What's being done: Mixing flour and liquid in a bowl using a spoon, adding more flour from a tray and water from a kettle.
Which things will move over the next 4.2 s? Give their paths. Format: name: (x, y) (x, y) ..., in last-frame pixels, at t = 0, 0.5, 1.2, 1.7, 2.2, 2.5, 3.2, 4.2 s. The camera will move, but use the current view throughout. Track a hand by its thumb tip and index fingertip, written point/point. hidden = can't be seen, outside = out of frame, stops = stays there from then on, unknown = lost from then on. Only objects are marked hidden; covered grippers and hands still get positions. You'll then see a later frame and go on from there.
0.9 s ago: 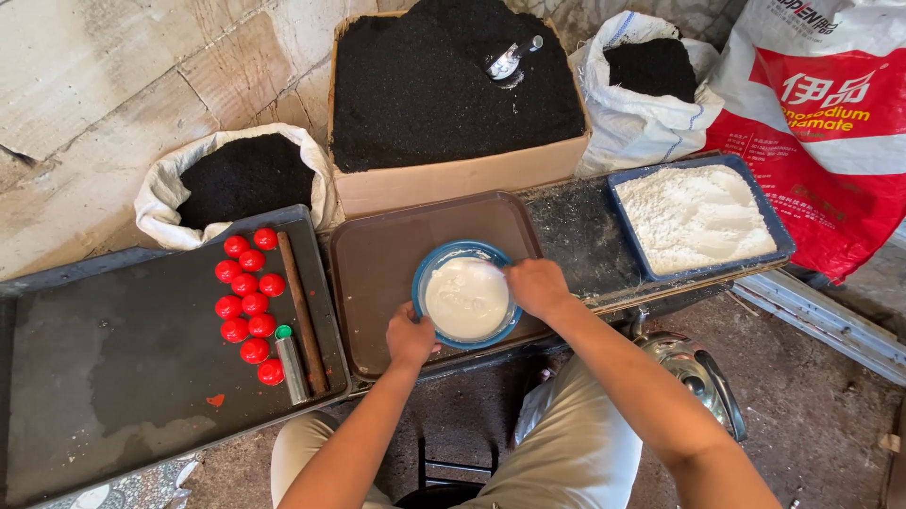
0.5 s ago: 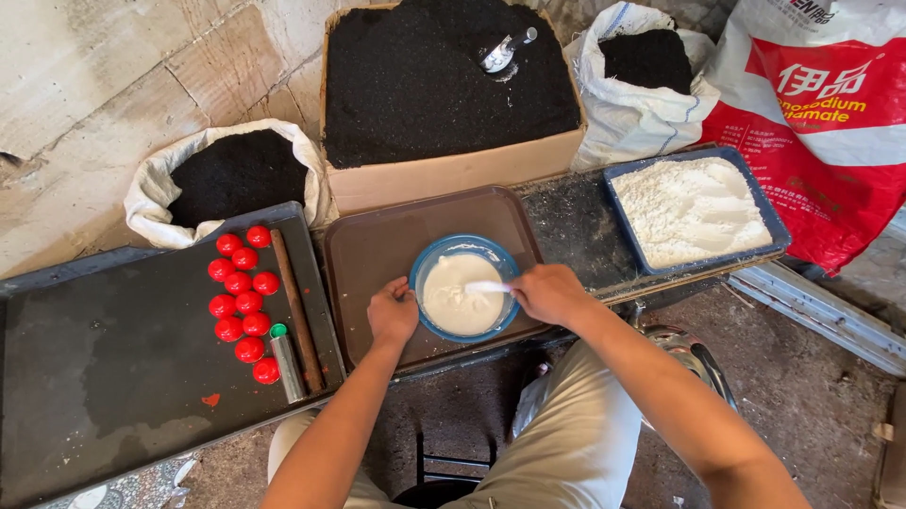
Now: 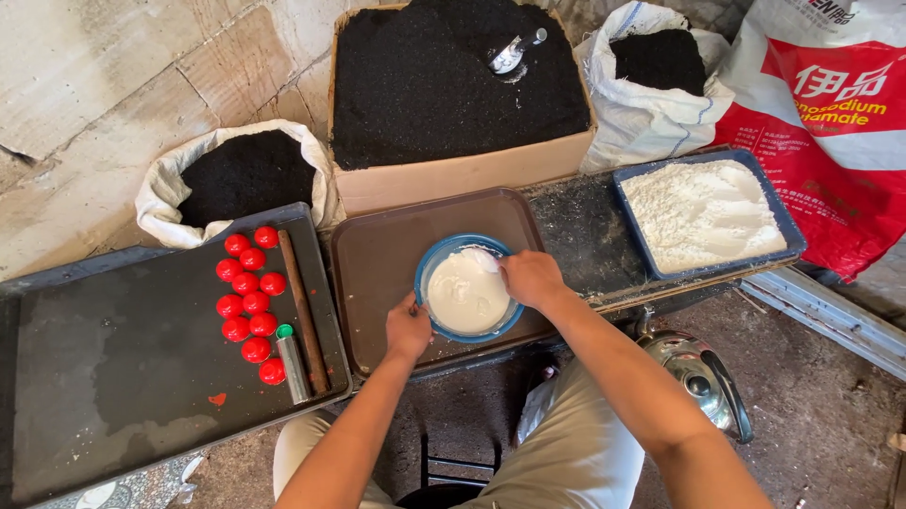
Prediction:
pale plastic spoon: (493, 264) (470, 305) (477, 307) (493, 300) (474, 302) (496, 295) (491, 306) (477, 296)
left hand: (422, 308)/(418, 296) (419, 275)/(423, 261) (420, 307)/(418, 294) (425, 306)/(424, 290) (428, 306)/(423, 298) (418, 304)/(415, 293) (411, 298)/(407, 286) (419, 312)/(413, 292)
right hand: (505, 270)/(509, 278) (495, 313)/(496, 317) (507, 318)/(509, 320) (528, 308)/(531, 318) (504, 315)/(501, 319) (533, 302)/(535, 310) (525, 313)/(530, 323) (496, 301)/(493, 302)

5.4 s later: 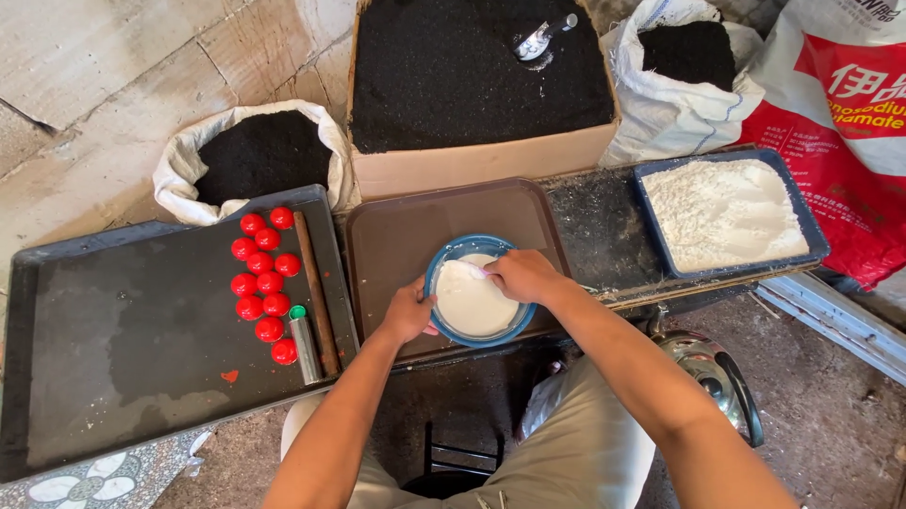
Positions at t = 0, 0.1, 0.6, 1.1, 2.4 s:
pale plastic spoon: (480, 271) (476, 273) (465, 282) (484, 298) (458, 290)
left hand: (433, 294)/(430, 275) (433, 293)/(430, 274) (431, 272)/(436, 254) (421, 271)/(420, 261) (414, 282)/(430, 269)
right hand: (493, 278)/(488, 274) (492, 280)/(485, 277) (485, 287)/(478, 284) (516, 302)/(517, 311) (473, 294)/(469, 297)

